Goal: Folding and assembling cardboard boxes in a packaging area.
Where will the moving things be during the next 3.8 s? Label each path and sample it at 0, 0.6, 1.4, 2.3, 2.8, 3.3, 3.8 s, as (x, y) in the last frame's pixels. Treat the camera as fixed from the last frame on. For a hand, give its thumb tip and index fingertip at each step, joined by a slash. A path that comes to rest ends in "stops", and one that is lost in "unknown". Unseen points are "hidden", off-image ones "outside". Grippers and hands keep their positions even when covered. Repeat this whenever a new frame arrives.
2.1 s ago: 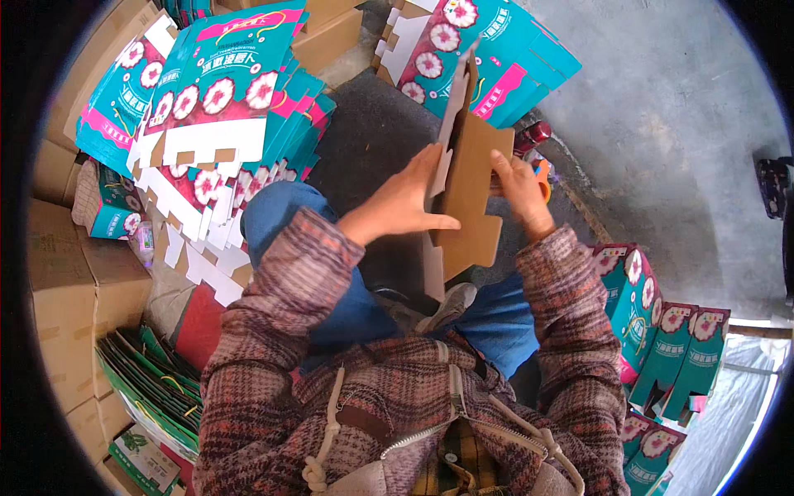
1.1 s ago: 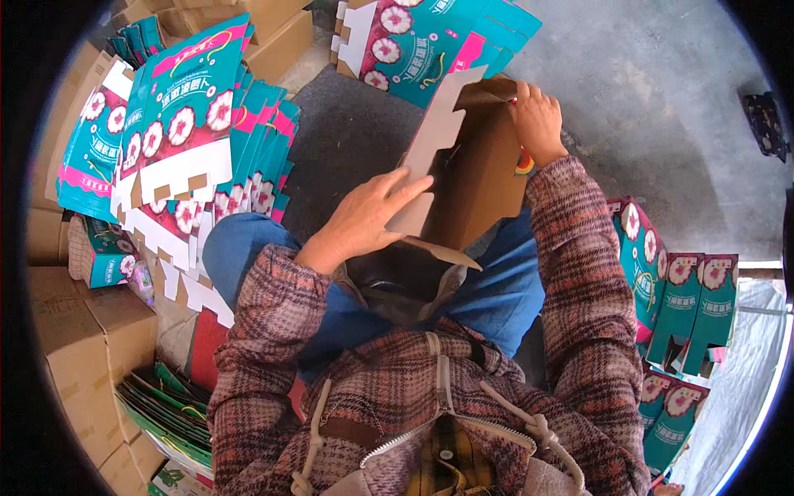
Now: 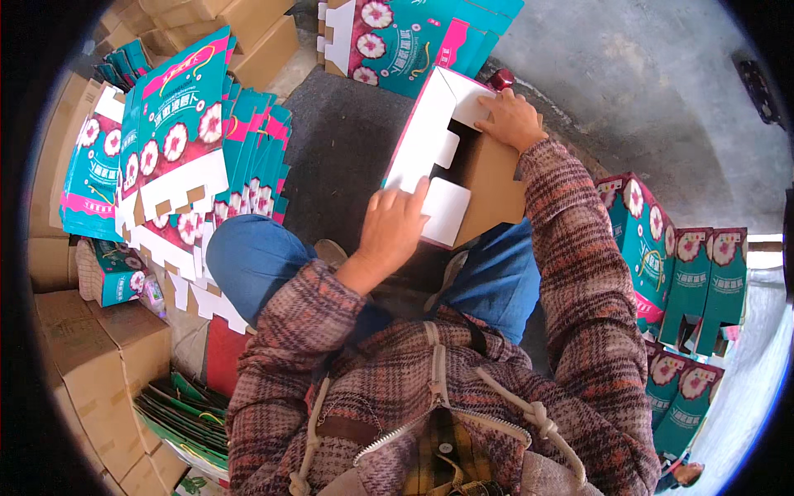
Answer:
teal and pink cardboard gift box: (453, 161) (424, 157) (426, 164) (427, 169) (432, 206) (400, 157) (392, 147)
left hand: (425, 215)/(425, 184) (409, 222)/(398, 216) (410, 211)/(396, 176) (318, 171)/(332, 178) (328, 197)/(337, 193) (314, 180)/(324, 170) (299, 215)/(304, 207)
right hand: (479, 118)/(485, 98) (502, 124)/(513, 140) (488, 158)/(501, 122) (529, 127)/(510, 133) (513, 141)/(489, 150) (502, 128)/(485, 124) (495, 123)/(485, 112)

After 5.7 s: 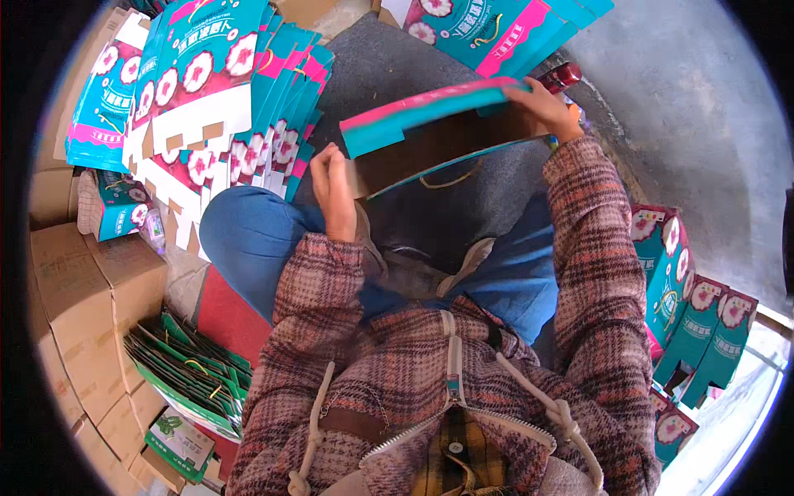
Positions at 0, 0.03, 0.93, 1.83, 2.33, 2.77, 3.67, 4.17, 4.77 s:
teal and pink cardboard gift box: (440, 139) (440, 136) (441, 132) (442, 133) (491, 131) (702, 272) (708, 329) (689, 287) (689, 287)
left hand: (338, 150)/(338, 140) (333, 151)/(332, 141) (379, 159)/(341, 135) (371, 155)/(369, 159) (398, 169)/(395, 161) (610, 282)/(630, 240) (623, 312)/(652, 280) (431, 241)/(430, 203) (245, 79)/(266, 80)
right hand: (501, 86)/(514, 73) (503, 92)/(520, 74) (546, 84)/(563, 80) (480, 108)/(509, 94) (535, 110)/(564, 96) (693, 354)/(696, 340) (654, 375)/(657, 377) (573, 234)/(584, 212) (544, 196)/(549, 180)

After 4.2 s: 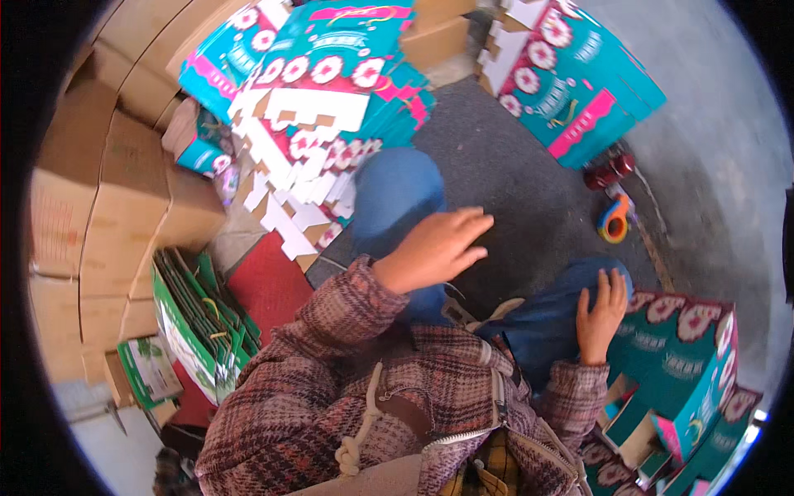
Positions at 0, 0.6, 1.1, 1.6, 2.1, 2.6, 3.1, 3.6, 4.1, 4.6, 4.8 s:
teal and pink cardboard gift box: (329, 56) (329, 56) (317, 73) (321, 75) (317, 82) (336, 117) (309, 79) (521, 144) (529, 172) (549, 194) (579, 193)
left hand: (478, 249)/(486, 219) (368, 89)/(382, 98) (337, 97)/(359, 98) (340, 105)/(354, 106) (339, 114)/(350, 112) (329, 178)/(342, 170) (320, 122)/(316, 111) (429, 85)/(432, 66) (505, 149)/(498, 89) (520, 170)/(534, 131) (502, 193)/(537, 157)
right hand: (596, 288)/(609, 269) (579, 257)/(587, 244) (580, 254)/(587, 243) (581, 257)/(589, 246) (580, 254)/(587, 244) (578, 254)/(584, 243) (584, 265)/(591, 253) (667, 237)/(692, 211) (566, 162)/(559, 181) (599, 170)/(586, 180) (632, 184)/(627, 191)

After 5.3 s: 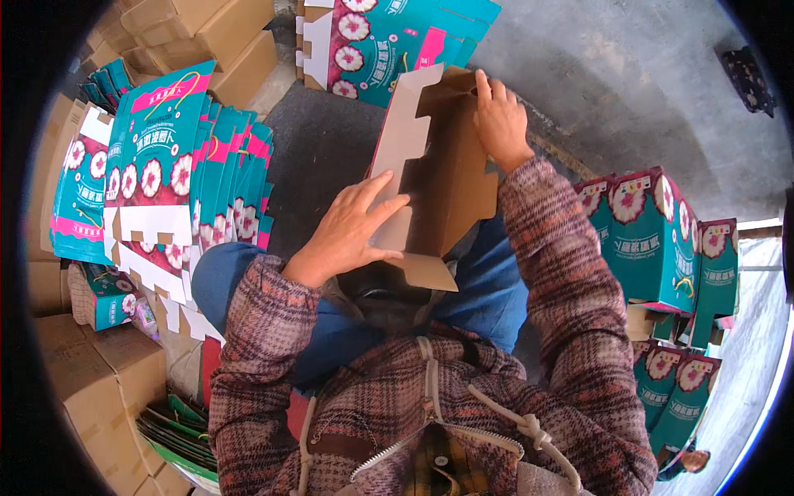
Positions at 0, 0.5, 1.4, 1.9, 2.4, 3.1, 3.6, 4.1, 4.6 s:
teal and pink cardboard gift box: (434, 171) (430, 176) (433, 180) (388, 176) (386, 168) (379, 178) (394, 212) (413, 192) (403, 197)
left hand: (396, 252)/(404, 193) (406, 252)/(408, 210) (445, 258)/(439, 226) (364, 234)/(358, 219) (377, 225)/(363, 196) (280, 195)/(275, 188) (294, 207)/(311, 199) (297, 195)/(317, 189) (324, 196)/(329, 197)
right hand: (479, 103)/(488, 70) (473, 82)/(481, 70) (460, 138)/(473, 124) (482, 124)/(476, 149) (435, 183)/(423, 156) (483, 122)/(479, 113) (478, 146)/(461, 155) (489, 153)/(477, 137) (473, 157)/(471, 159)

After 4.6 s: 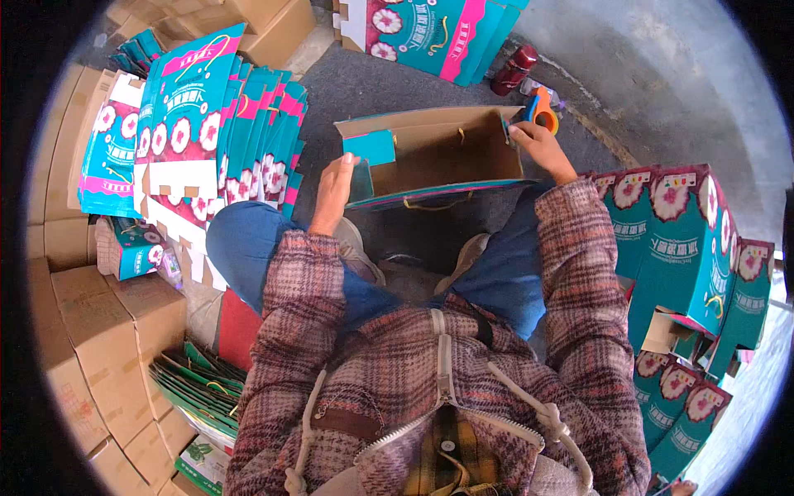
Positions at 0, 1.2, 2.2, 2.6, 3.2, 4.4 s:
teal and pink cardboard gift box: (432, 159) (432, 161) (420, 157) (430, 141) (739, 258) (706, 290)
left hand: (348, 152)/(355, 154) (333, 156)/(346, 150) (351, 165)/(356, 167) (359, 167)/(358, 157) (687, 310)/(727, 258) (539, 239)/(557, 209)
right hand: (510, 124)/(510, 128) (503, 153)/(514, 120) (481, 143)/(514, 129) (513, 149)/(544, 130) (729, 370)/(736, 370) (559, 259)/(563, 249)

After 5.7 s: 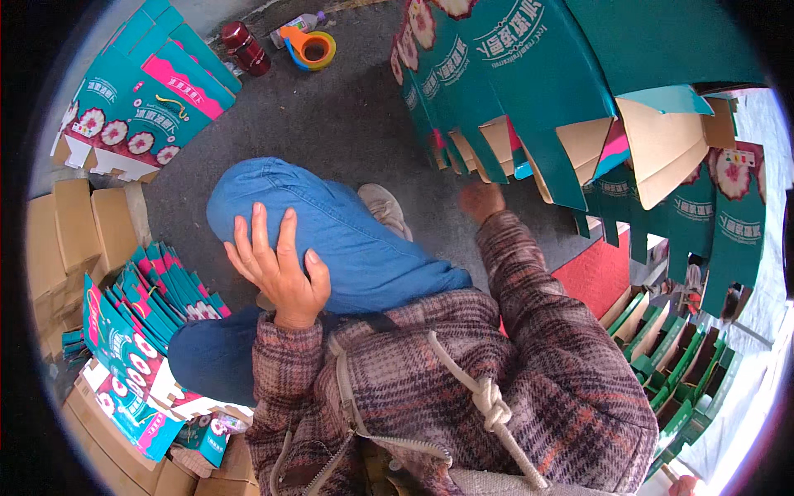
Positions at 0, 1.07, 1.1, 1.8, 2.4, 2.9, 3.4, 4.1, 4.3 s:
teal and pink cardboard gift box: (540, 81) (571, 109) (574, 123) (608, 346) (590, 320) (617, 320) (654, 298) (675, 281) (673, 260)
teal and pink cardboard gift box: (658, 62) (748, 131) (749, 153) (692, 363) (663, 346) (677, 352) (698, 330) (719, 304) (723, 279)
stack of assembled teal boxes: (447, 93) (489, 135) (488, 144) (501, 243) (510, 242) (518, 236) (561, 234) (604, 221) (602, 221)
left hand: (306, 245)/(287, 206) (347, 246)/(342, 204) (346, 246)/(342, 204) (367, 277)/(360, 230) (373, 287)/(367, 249) (369, 278)/(364, 240) (395, 268)/(390, 229) (401, 263)/(392, 226) (394, 262)/(391, 225)
right hand: (471, 195)/(472, 187) (490, 180)/(493, 182) (489, 182)/(491, 184) (493, 271)/(483, 273) (511, 293)/(503, 298) (510, 248)/(490, 250) (553, 238)/(528, 251) (592, 216)/(568, 228) (589, 212)/(567, 223)

